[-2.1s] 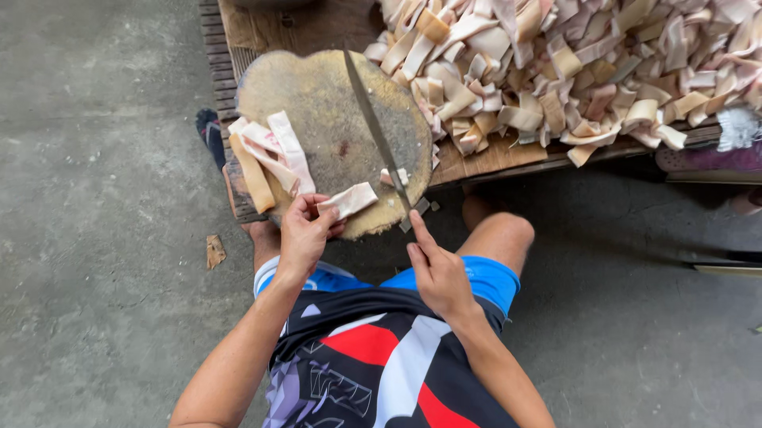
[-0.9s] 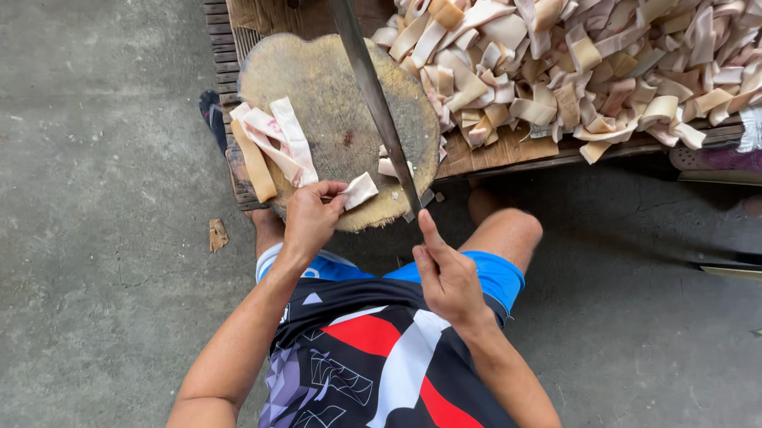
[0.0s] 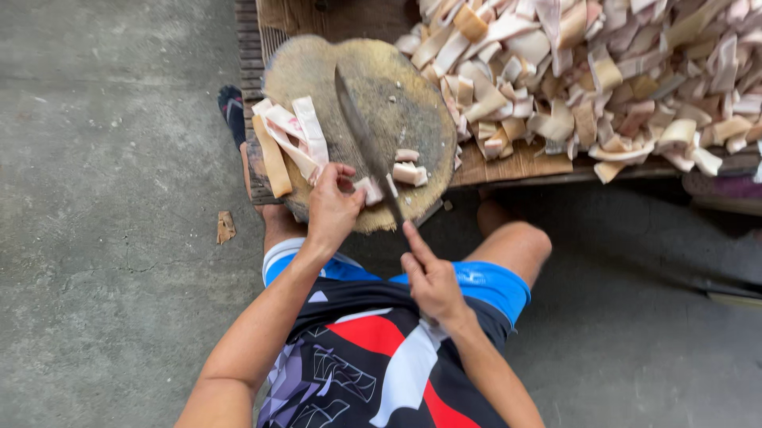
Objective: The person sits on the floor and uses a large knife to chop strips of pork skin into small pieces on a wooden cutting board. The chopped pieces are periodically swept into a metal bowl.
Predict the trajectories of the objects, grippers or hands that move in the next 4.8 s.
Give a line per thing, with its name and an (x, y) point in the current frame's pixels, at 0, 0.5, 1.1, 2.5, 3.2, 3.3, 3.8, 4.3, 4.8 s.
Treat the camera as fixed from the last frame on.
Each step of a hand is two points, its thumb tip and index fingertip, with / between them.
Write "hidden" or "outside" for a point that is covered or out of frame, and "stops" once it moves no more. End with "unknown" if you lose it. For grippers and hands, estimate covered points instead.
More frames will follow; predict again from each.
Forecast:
large knife: (380, 172) (398, 172) (512, 175) (453, 205) (433, 165) (436, 160) (417, 157) (430, 175) (426, 171)
long white pork skin strip: (312, 132) (312, 132) (312, 132) (451, 143) (393, 183) (389, 185) (383, 181) (400, 190) (387, 180)
handful of chopped pork skin pieces: (408, 170) (408, 170) (401, 130) hidden hidden hidden hidden hidden hidden
left hand: (361, 188)/(349, 173) (328, 121)/(303, 109) (401, 139)/(399, 126) (402, 132)/(402, 116) (357, 191)/(354, 180) (355, 192)/(352, 184) (347, 190)/(347, 185) (365, 198)/(365, 192) (359, 184)/(359, 181)
right hand: (405, 260)/(408, 223) (427, 270)/(433, 232) (484, 268)/(511, 238) (464, 264)/(470, 230) (445, 244)/(451, 210) (449, 245)/(458, 209) (432, 235)/(438, 201) (447, 245)/(449, 214) (435, 229)/(441, 192)

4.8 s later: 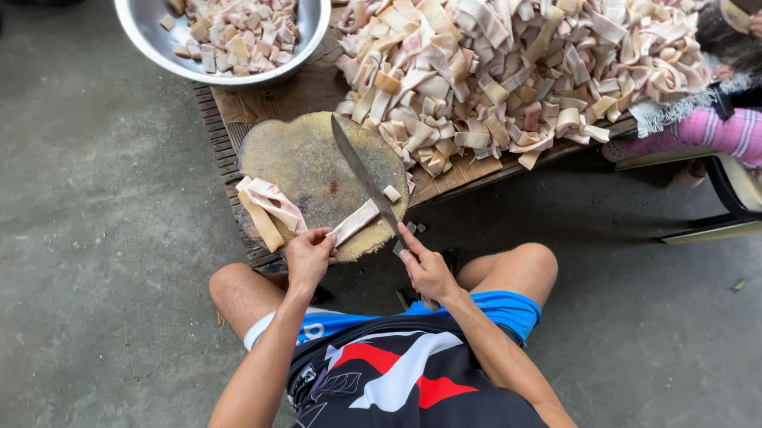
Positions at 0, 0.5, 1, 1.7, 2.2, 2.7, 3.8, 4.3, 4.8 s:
large knife: (385, 207) (369, 202) (362, 213) (363, 222) (353, 230) (345, 230) (429, 229) (420, 236) (412, 235)
long white pork skin strip: (355, 222) (354, 221) (352, 232) (350, 239) (345, 237) (340, 233) hidden hidden hidden
folded pinkish pork skin strip: (274, 201) (274, 201) (274, 201) (274, 201) (274, 201) (274, 201) (274, 201) (301, 217) (337, 205)
handful of chopped pork skin pieces: (392, 194) (392, 194) (392, 194) (392, 194) (392, 194) (392, 194) (251, 29) hidden hidden
left hand: (333, 232)/(333, 229) (331, 240)/(329, 234) (333, 245)/(331, 238) (335, 242)/(333, 235) (335, 238)/(333, 231) (333, 235)/(326, 229) (265, 2)/(264, 23) (292, 215)/(298, 191) (337, 210)/(321, 210)
right hand: (404, 252)/(402, 221) (399, 261)/(393, 232) (395, 274)/(391, 245) (395, 275)/(390, 245) (388, 281)/(381, 252) (383, 287)/(377, 257) (451, 296)/(452, 261) (434, 282)/(437, 250) (429, 281)/(430, 249)

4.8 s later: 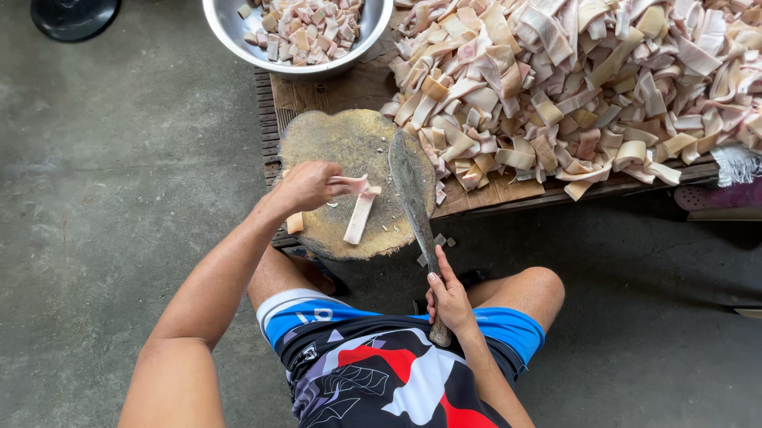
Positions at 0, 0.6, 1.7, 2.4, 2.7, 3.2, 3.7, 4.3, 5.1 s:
large knife: (421, 228) (362, 216) (412, 219) (443, 227) (434, 225) (390, 199) (387, 197) (378, 206) (362, 196)
folded pinkish pork skin strip: (355, 188) (324, 195) (345, 155) (318, 146) stops
pale narrow pork skin strip: hidden hidden (386, 203) (388, 206) (400, 187) (363, 210) (360, 212) (359, 211) (352, 210)
left hand: (351, 190)/(338, 188) (318, 200)/(325, 210) (331, 177)/(330, 154) (396, 190)/(395, 184) (369, 192)/(369, 188) (333, 221)/(334, 217) stops
right hand: (429, 276)/(438, 246) (394, 289)/(391, 253) (424, 270)/(427, 238) (451, 268)/(453, 246) (436, 267)/(444, 241) (405, 263)/(406, 233) (408, 267)/(409, 238) (396, 269)/(397, 237) (389, 280)/(390, 249)

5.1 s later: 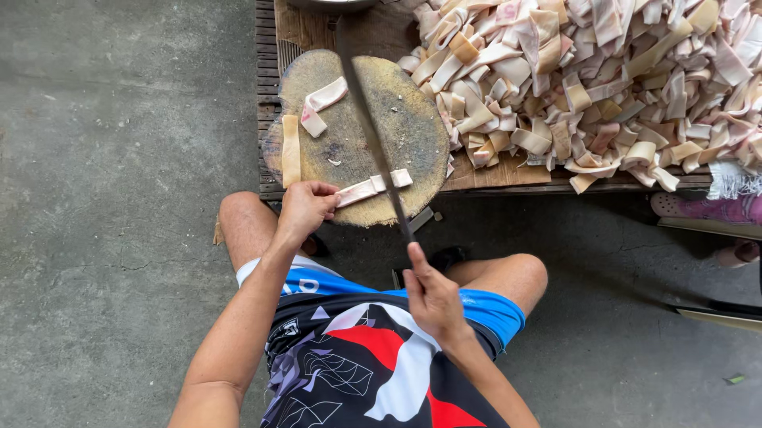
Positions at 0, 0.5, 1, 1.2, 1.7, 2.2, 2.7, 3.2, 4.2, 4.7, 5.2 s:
large knife: (387, 178) (380, 180) (442, 194) (446, 202) (464, 209) (448, 208) (450, 202) (449, 194) (402, 176) (404, 182) (397, 178)
folded pinkish pork skin strip: (321, 99) (321, 99) (321, 99) (321, 99) (321, 99) (321, 99) (334, 104) (351, 22) (363, 199) (368, 195) (361, 196)
pale narrow pork skin strip: (367, 189) (350, 195) (390, 180) hidden hidden hidden hidden hidden hidden hidden hidden
handful of chopped pork skin pieces: hidden (393, 181) (393, 181) (400, 174) (381, 166) (376, 49) hidden hidden hidden hidden hidden
left hand: (339, 196)/(337, 193) (338, 195)/(336, 194) (388, 168)/(388, 166) (414, 182)/(389, 145) (388, 186)/(389, 165) (371, 22)/(381, 43) (341, 127)/(326, 112) (359, 45)/(348, 10) (340, 202)/(337, 197) (335, 202)/(334, 194) (333, 202)/(334, 194)
right hand: (406, 273)/(412, 241) (401, 278)/(405, 248) (440, 274)/(455, 239) (446, 276)/(460, 243) (457, 276)/(472, 246) (446, 274)/(458, 244) (447, 269)/(461, 238) (447, 266)/(461, 235) (408, 251)/(418, 219) stops

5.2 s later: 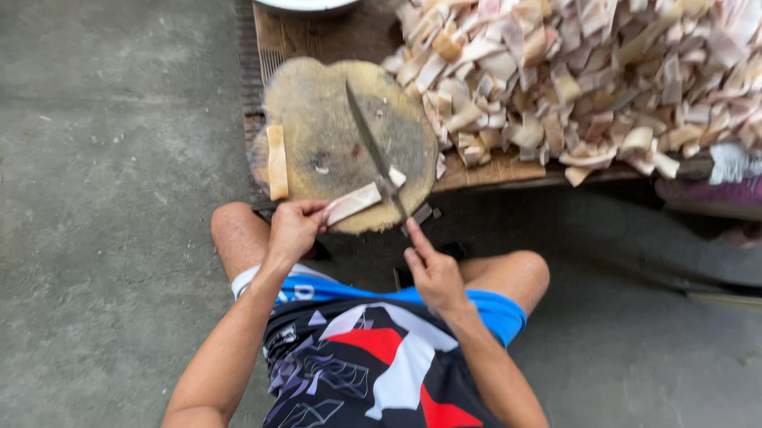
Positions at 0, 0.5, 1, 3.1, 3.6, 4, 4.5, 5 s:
large knife: (388, 182) (382, 181) (368, 188) (435, 206) (431, 202) (412, 196) (385, 189) (372, 190)
tan pork skin strip: (277, 162) (277, 162) (277, 162) (277, 162) (292, 144) (376, 207) (367, 205) (366, 203)
left hand: (327, 210)/(327, 201) (327, 210)/(328, 202) (330, 207)/(327, 204) outside (295, 166)/(288, 155) (351, 203)/(350, 194) (338, 212)/(333, 203) (337, 212)/(336, 205)
right hand: (408, 253)/(412, 217) (403, 259)/(406, 223) (392, 268)/(394, 234) (438, 269)/(448, 238) (435, 269)/(446, 234) (424, 268)/(432, 234) (398, 256)/(404, 222) (388, 257)/(390, 223)

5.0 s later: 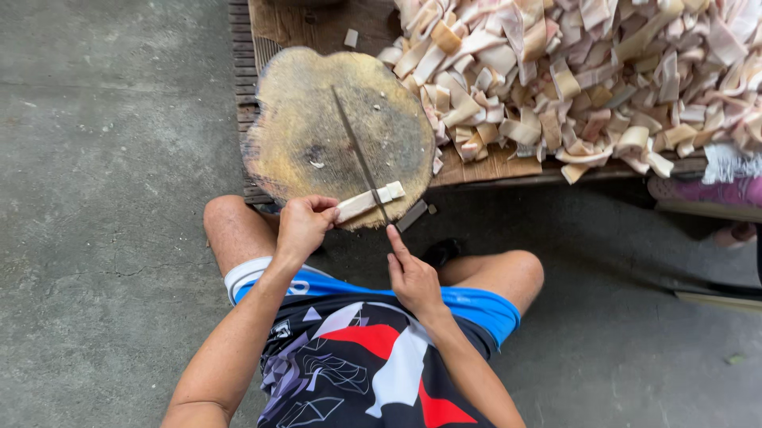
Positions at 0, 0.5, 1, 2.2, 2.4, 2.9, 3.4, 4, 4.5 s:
large knife: (373, 188) (358, 193) (347, 199) (468, 219) (430, 231) (389, 231) (379, 228) (384, 226) (397, 205)
tan pork skin strip: (367, 202) (352, 207) (351, 210) hidden hidden hidden hidden hidden hidden
handful of chopped pork skin pieces: hidden (383, 191) (383, 191) (371, 143) outside hidden hidden hidden hidden
bunch of pork skin strips: hidden hidden hidden hidden (443, 72) (443, 72) (442, 85) (443, 83) (481, 68)
left hand: (337, 209)/(336, 202) (337, 207)/(335, 203) (339, 206)/(339, 202) (391, 147)/(392, 143) outside (453, 96)/(398, 54) (466, 129)/(441, 132) (441, 128)/(471, 122) (455, 93)/(475, 74)
right hand: (387, 256)/(390, 222) (377, 263)/(379, 228) (371, 270)/(368, 237) (471, 280)/(481, 248) (448, 284)/(448, 253) (421, 272)/(409, 246) (409, 270)/(396, 243) (413, 266)/(401, 239) (424, 249)/(416, 221)

